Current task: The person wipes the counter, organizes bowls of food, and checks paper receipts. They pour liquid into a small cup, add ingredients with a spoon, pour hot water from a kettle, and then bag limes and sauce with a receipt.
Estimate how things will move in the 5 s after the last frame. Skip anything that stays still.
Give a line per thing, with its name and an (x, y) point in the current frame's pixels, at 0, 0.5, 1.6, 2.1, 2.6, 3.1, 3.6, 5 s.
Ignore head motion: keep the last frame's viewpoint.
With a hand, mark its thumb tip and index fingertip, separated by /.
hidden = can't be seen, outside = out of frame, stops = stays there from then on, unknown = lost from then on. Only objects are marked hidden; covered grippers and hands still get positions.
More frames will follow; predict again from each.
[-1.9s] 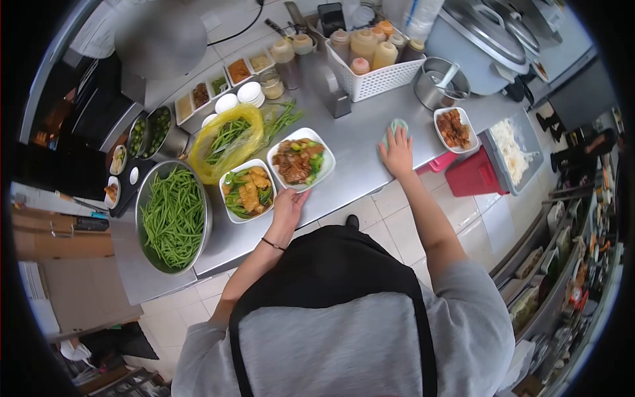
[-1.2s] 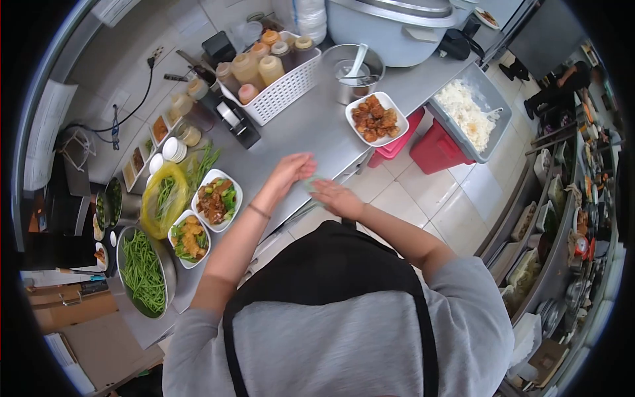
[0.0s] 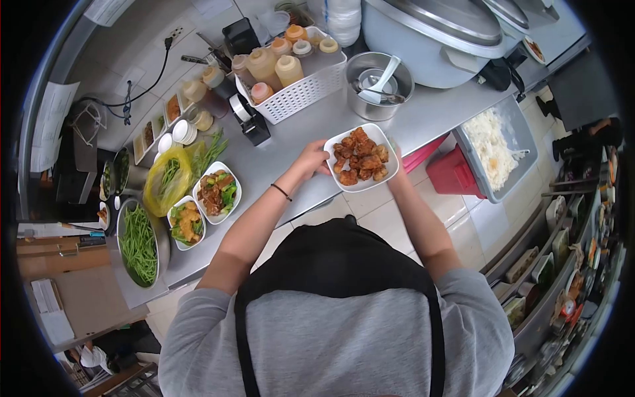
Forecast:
green cleaning cloth: (393, 145) (376, 163) (248, 217) (263, 218) (306, 206) (190, 245) (179, 221) (171, 231)
white bowl of fried meat pieces: (361, 157) (317, 143) (310, 132) stops
white bowl of brown meat and greens: (216, 193) (216, 193) (218, 192) (239, 190) (274, 164) stops
white bowl of golden pieces and greens: (187, 222) (187, 222) (185, 224) (193, 222) (225, 183) stops
small white sauce dish: (159, 158) (159, 158) (159, 158) (159, 158) (159, 158) (159, 158) (159, 158) (128, 165)
left hand: (328, 154)/(335, 143) (292, 153)/(293, 143) (176, 251)/(175, 242) (186, 245)/(183, 231) (215, 209)/(210, 194) (156, 235)/(159, 226) (129, 204)/(132, 199) (118, 170)/(116, 163)
right hand: (386, 131)/(367, 130) (389, 143)/(374, 142) (237, 191)/(239, 191) (259, 196)/(256, 191) (297, 178)/(296, 186) (187, 246)/(195, 241) (189, 227)/(184, 229) (270, 57)/(271, 49)

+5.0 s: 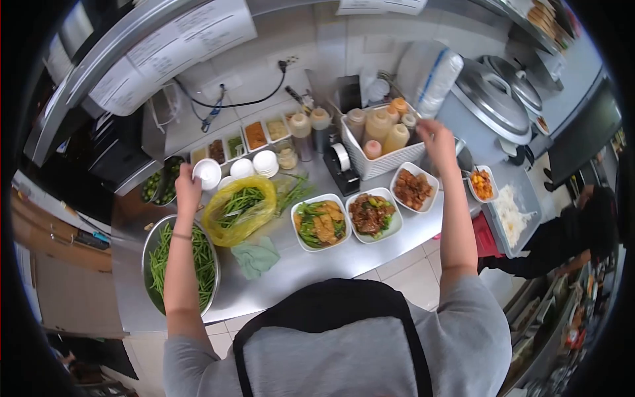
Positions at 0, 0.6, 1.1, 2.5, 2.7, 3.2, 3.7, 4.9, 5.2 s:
small white sauce dish: (206, 174) (267, 252) (265, 249) (255, 200) (253, 183) (253, 185) (260, 188) (205, 211) (189, 200)
squeeze bottle of yellow-orange sauce: (396, 138) (401, 133) (410, 109) (349, 117) (298, 131) (290, 139) (305, 148) (393, 136) (367, 142)
left hand: (193, 174)/(194, 165) (257, 255)/(254, 244) (258, 254)/(256, 239) (238, 207)/(243, 195) (233, 190)/(240, 180) (234, 190)/(239, 183) (240, 193)/(246, 186) (193, 219)/(196, 213) (179, 205)/(182, 201)
right hand: (422, 126)/(421, 120) (395, 130)/(409, 112) (446, 111)/(448, 110) (334, 115)/(351, 92) (305, 138)/(296, 107) (285, 145)/(260, 147) (304, 149)/(275, 145) (387, 136)/(400, 119) (346, 115)/(357, 101)

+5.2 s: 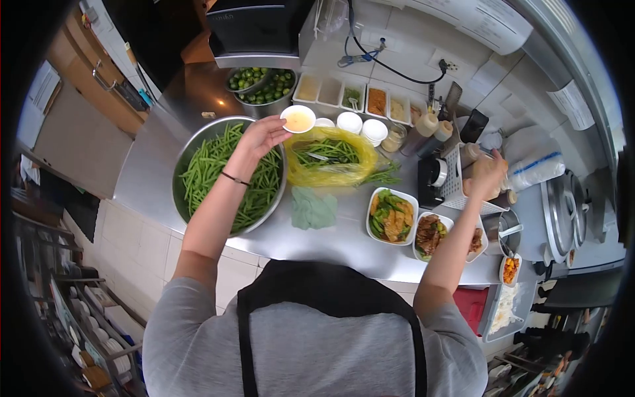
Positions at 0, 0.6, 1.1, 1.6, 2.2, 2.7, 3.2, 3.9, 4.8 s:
small white sauce dish: (297, 119) (305, 99) (311, 96) (315, 98) (243, 103) (195, 108) (219, 117) (233, 111) (233, 111)
small metal spoon: (353, 101) (352, 89) (354, 99) (328, 88) (345, 103) hidden hidden hidden hidden
light wooden clothespin: (208, 114) (208, 114) (208, 114) (208, 114) (208, 114) (208, 114) (208, 114) (201, 112) (275, 127)
dark brown clothespin: hidden hidden hidden hidden (190, 135) (190, 135) hidden hidden (205, 112)
left hand: (284, 117)/(285, 114) (293, 95)/(296, 95) (301, 93)/(304, 94) (304, 95)/(308, 96) (231, 99)/(237, 99) (188, 108)/(191, 108) (214, 117)/(214, 115) (222, 111)/(223, 110) (200, 122)/(200, 118)
right hand: (481, 151)/(494, 148) (362, 93)/(364, 93) (366, 101)/(366, 99) (354, 94)/(348, 87) (358, 111)/(359, 109) (366, 119)/(370, 108) (386, 136)/(391, 130) (371, 139)/(373, 130) (383, 145)/(385, 137)

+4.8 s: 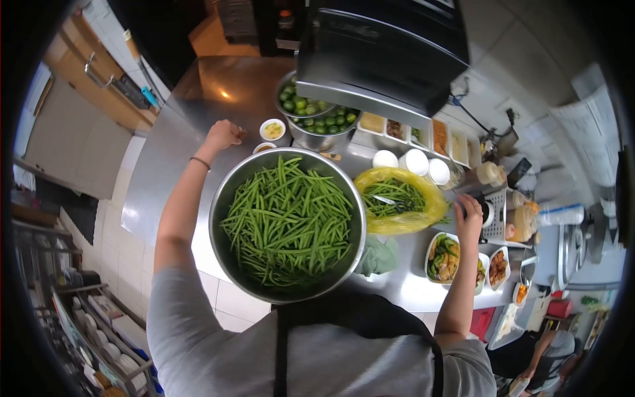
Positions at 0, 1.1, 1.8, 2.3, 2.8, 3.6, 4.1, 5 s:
paper order receipt: (611, 211) (611, 211) (611, 211) (607, 211) (610, 200) (605, 197) stops
black smartphone: (519, 171) (519, 171) (519, 171) (519, 171) (519, 171) (519, 171) (518, 175) (524, 192)
left hand: (233, 143)/(233, 137) (402, 229)/(406, 223) (397, 291)/(399, 280) (396, 294)/(397, 284) (406, 292)/(407, 282) (433, 275)/(435, 266) (429, 273)/(429, 267) (429, 267)/(427, 262)
right hand: (459, 203)/(462, 196) (574, 224)/(572, 209) (599, 205)/(594, 196) (602, 214)/(599, 210) (609, 210)/(606, 202) (539, 185)/(541, 180) (528, 165)/(526, 159) (536, 162)/(541, 155)

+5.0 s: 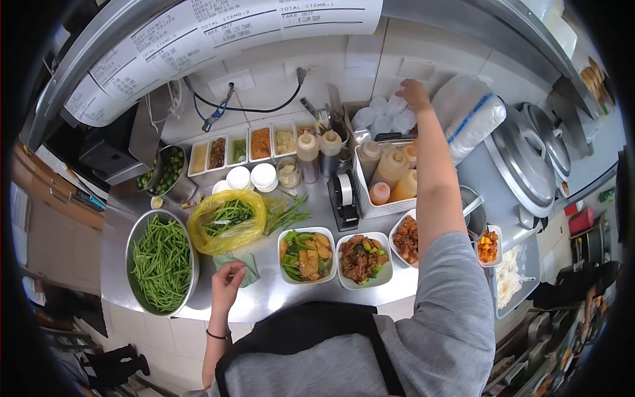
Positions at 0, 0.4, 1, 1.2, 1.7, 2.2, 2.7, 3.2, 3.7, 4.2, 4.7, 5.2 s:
clear plastic sauce cup with lid: hidden hidden (248, 219) (233, 246) (227, 250) (214, 255) (227, 243) (221, 234) (207, 241) (205, 222) (227, 206) (248, 196)
small metal tongs: hidden hidden hidden hidden hidden hidden (342, 93) (262, 294) (281, 171) (282, 147) (284, 175) (293, 164)
left hand: (243, 268)/(243, 264) (248, 266)/(248, 262) (224, 214)/(247, 204) (212, 236)/(228, 225) (213, 248)/(224, 239) (199, 254)/(210, 245) (212, 240)/(224, 233) (203, 231)/(217, 223) (189, 237)/(204, 229) (188, 219)/(202, 212) (210, 203)/(224, 199) (232, 191)/(245, 187)
right hand: (396, 93)/(401, 82) (397, 83)/(402, 71) (248, 223)/(250, 209) (261, 226)/(261, 203) (390, 148)/(394, 138) (330, 128)/(330, 125) (345, 76)/(337, 75) (262, 294)/(253, 293) (292, 175)/(296, 172) (283, 163)/(284, 162) (290, 164)/(291, 164) (308, 159)/(306, 153)

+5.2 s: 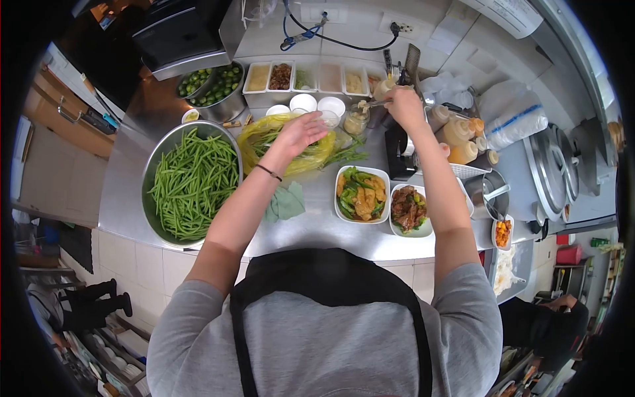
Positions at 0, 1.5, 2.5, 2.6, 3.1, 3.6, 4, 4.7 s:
clear plastic sauce cup with lid: (326, 120) (241, 164) (201, 189) (207, 185) (206, 164) (225, 194) (229, 197) (238, 196)
steel kettle with black handle: hidden hidden hidden hidden (336, 201) (324, 227) (315, 226) (319, 222)
left hand: (313, 110)/(323, 111) (215, 163)/(234, 152) (176, 191)/(195, 173) (182, 188)/(202, 170) (170, 167)/(197, 146) (190, 193)/(219, 173) (198, 196)/(223, 178) (208, 192)/(231, 177)
right hand: (391, 103)/(390, 97) outside unknown

